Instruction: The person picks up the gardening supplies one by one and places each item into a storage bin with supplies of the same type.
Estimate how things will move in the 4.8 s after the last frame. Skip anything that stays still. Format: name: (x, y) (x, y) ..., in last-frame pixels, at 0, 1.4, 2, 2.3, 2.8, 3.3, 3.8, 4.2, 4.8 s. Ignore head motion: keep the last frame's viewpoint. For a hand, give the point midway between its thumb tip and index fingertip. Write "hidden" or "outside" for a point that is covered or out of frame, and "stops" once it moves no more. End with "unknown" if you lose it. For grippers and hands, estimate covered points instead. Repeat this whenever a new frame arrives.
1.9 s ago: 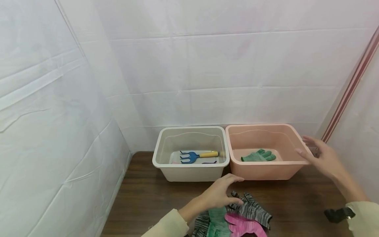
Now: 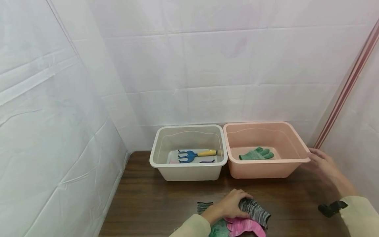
gray and black striped glove: (252, 209) (252, 208) (251, 205) (249, 201) (247, 195) (245, 192) (246, 191) (248, 189) (252, 186)
left hand: (245, 202) (243, 200) (241, 198) (238, 195) (235, 190) (233, 188) (235, 186) (236, 185) (241, 181)

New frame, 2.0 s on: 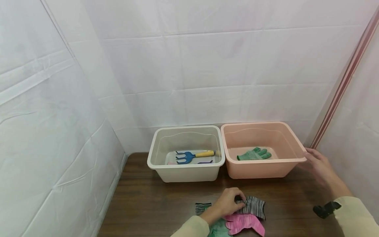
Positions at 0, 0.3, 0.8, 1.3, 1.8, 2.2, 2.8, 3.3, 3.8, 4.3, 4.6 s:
gray and black striped glove: (249, 205) (247, 201) (244, 195) (243, 193) (244, 191) (246, 189) (250, 186) (250, 177) (249, 169) (250, 163) (251, 160)
left hand: (239, 198) (236, 195) (233, 190) (231, 188) (232, 187) (234, 185) (239, 182) (238, 172) (237, 166) (238, 161) (238, 158)

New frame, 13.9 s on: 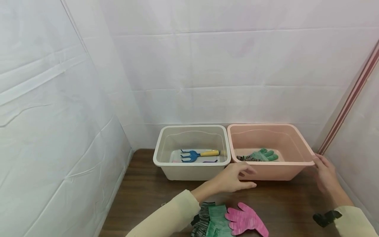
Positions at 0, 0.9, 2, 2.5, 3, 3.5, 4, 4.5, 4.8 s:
pink glove: (246, 219) (246, 219) (248, 221) (251, 222) (252, 220) (252, 217) (251, 214) (253, 206) (252, 204)
left hand: (249, 175) (244, 200) (245, 210) (244, 213) (244, 211) (243, 209) (244, 205) (245, 198) (245, 196)

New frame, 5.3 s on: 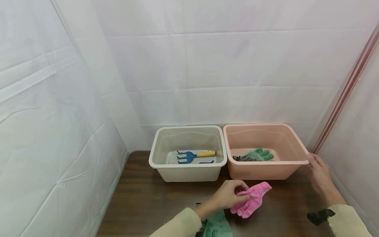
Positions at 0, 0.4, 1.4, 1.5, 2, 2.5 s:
pink glove: (250, 199) (253, 194) (257, 177) (257, 174) (256, 166) (256, 159)
left hand: (243, 191) (245, 187) (247, 171) (247, 169) (247, 161) (247, 154)

